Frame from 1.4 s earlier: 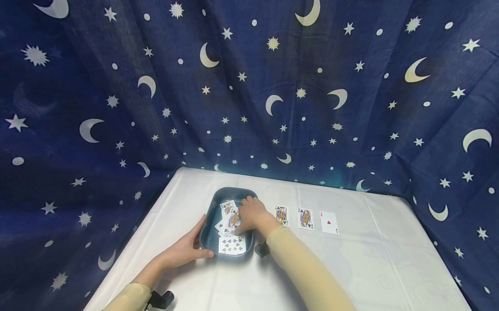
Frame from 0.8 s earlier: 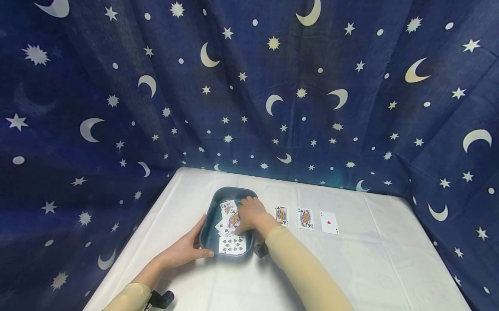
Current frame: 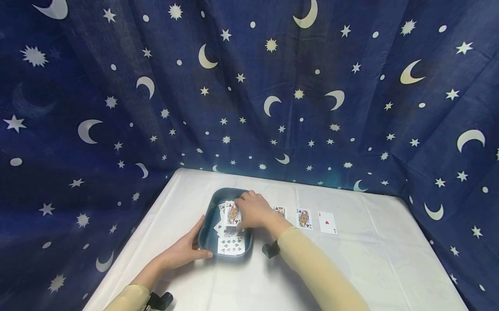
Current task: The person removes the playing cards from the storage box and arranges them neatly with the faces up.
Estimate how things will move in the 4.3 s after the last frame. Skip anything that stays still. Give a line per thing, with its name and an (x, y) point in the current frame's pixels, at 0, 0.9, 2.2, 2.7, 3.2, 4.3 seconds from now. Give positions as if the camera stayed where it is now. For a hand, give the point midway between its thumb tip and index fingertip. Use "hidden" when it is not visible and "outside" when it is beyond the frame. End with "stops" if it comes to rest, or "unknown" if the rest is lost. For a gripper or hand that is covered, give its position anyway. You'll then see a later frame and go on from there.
queen of clubs card: (233, 213) (296, 202) (350, 225) stops
right hand: (237, 215) (302, 203) (357, 228) stops

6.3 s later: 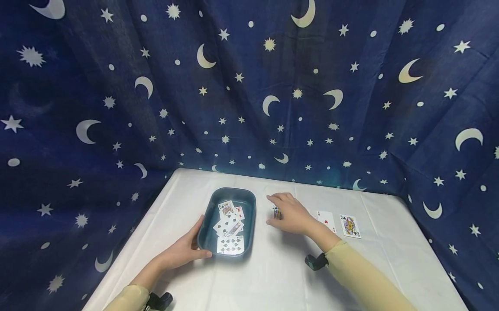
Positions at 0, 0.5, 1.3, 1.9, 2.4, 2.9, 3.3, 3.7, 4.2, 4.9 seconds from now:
five of spades card: (227, 225) (227, 225) (225, 225) (225, 226) (224, 225) (225, 225) (225, 222) (233, 212) (267, 204) (311, 215)
right hand: (269, 209) (241, 215) (232, 232) (229, 228) (229, 229) (230, 227) (229, 224) (238, 213) (271, 204) (317, 216)

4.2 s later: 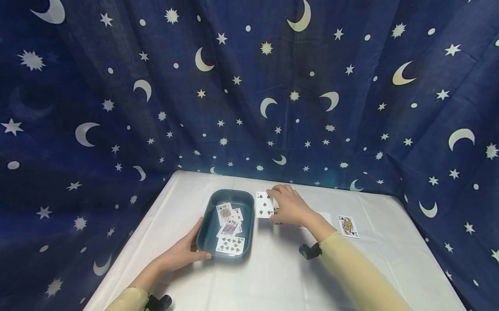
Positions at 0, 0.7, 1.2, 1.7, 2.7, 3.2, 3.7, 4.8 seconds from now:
five of spades card: (265, 205) (309, 216) (328, 219) (352, 225) (370, 231) hidden hidden (371, 229)
right hand: (270, 205) (315, 217) (335, 220) (361, 229) (377, 235) unknown

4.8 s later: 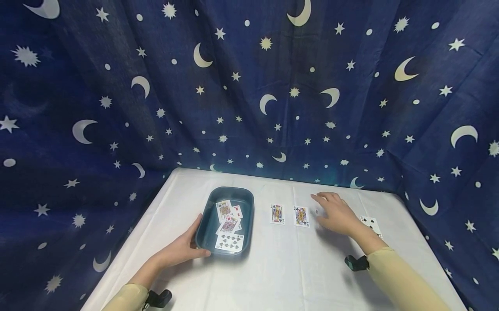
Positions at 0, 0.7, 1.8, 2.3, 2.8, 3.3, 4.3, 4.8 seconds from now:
right hand: (317, 206) (260, 211) (229, 244) (230, 239) stops

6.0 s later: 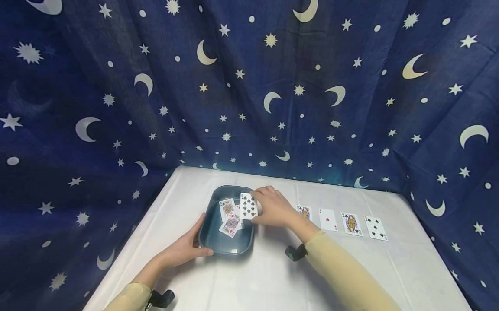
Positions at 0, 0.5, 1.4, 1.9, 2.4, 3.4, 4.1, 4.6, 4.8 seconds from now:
ten of spades card: (249, 206) (277, 213) (279, 240) (280, 240) stops
right hand: (253, 206) (281, 214) (286, 244) (286, 244) (286, 244) (285, 242) (251, 219) (236, 225) (236, 228)

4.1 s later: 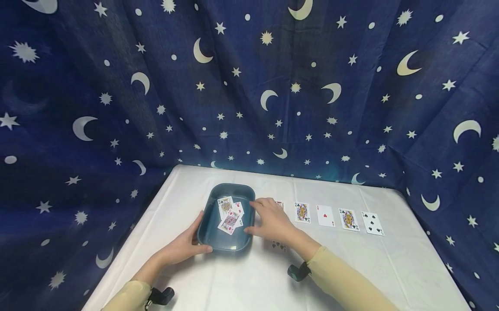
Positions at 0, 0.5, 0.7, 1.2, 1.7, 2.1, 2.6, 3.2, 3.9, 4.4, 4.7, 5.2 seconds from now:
jack of diamonds card: (230, 222) (230, 222) (229, 222) (229, 222) (228, 223) (228, 223) (228, 224) (227, 224) (229, 216) (269, 205) (289, 212) (303, 234)
right hand: (249, 216) (234, 222) (234, 225) (234, 227) (233, 228) (233, 227) (232, 226) (232, 226) (234, 219) (273, 207) (294, 215) (309, 236)

